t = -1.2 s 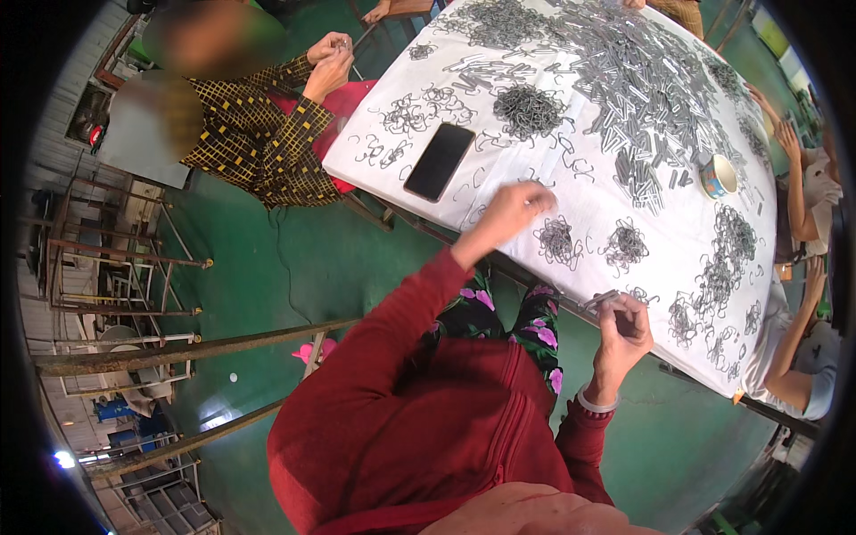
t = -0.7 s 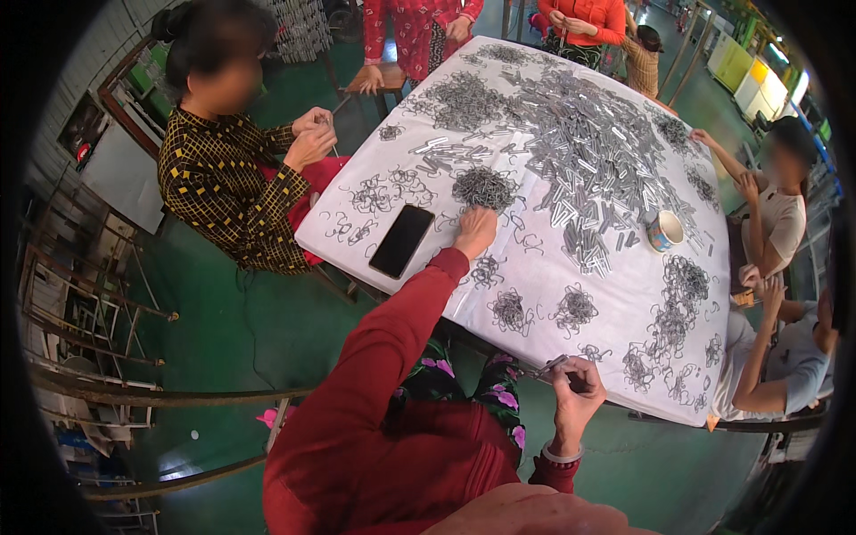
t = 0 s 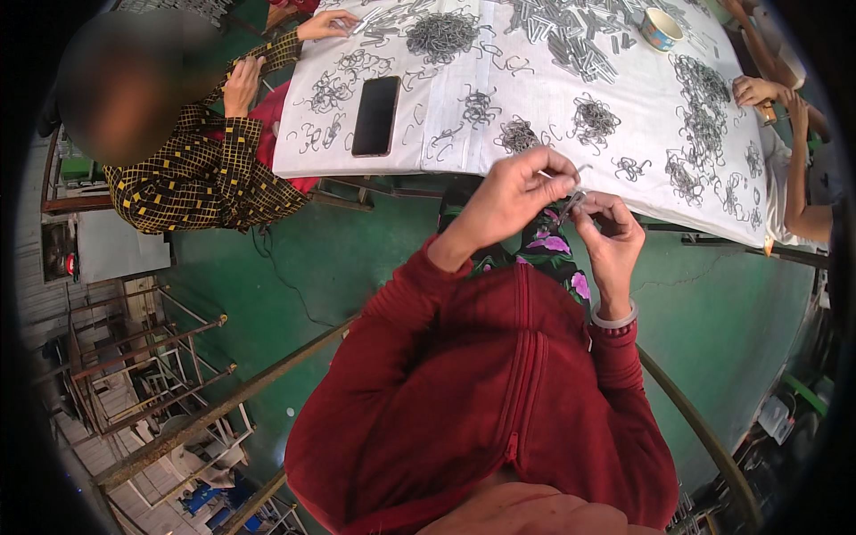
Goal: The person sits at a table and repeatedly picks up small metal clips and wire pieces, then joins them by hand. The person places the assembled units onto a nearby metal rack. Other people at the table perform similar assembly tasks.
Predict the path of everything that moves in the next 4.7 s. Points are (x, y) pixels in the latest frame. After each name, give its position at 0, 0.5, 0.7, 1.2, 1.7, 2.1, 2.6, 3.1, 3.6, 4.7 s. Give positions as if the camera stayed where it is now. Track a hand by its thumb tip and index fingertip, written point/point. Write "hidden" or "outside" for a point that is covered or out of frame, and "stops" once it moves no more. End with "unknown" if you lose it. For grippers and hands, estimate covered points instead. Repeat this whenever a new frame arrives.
linked metal clip assembly: (571, 203) (573, 181) (563, 176) (546, 188) (584, 185) (568, 187) (568, 199) (555, 204) (564, 189) (541, 190)
flat metal clip: hidden hidden hidden (611, 79) (607, 159) (595, 167) (594, 178) (575, 185) (585, 178) (562, 184)
curved wire hook: hidden hidden hidden hidden hidden hidden hidden (562, 137) (580, 171) (574, 175)
left hand: (564, 179)/(569, 172) (565, 175)/(566, 168) (562, 175)/(562, 171) (563, 185)/(562, 182) (579, 193)/(578, 179) (452, 75)/(452, 70) (434, 59)/(433, 54) (549, 148)/(557, 146) (572, 184)/(571, 173) (566, 190)/(566, 182)
right hand: (577, 210)/(583, 198) (576, 195)/(596, 164) (624, 130)/(620, 120) (602, 84)/(602, 81) (604, 172)/(613, 159) (594, 178)/(603, 165) (594, 190)/(602, 176) (573, 199)/(586, 167) (577, 197)/(605, 159) (607, 84)/(609, 78)

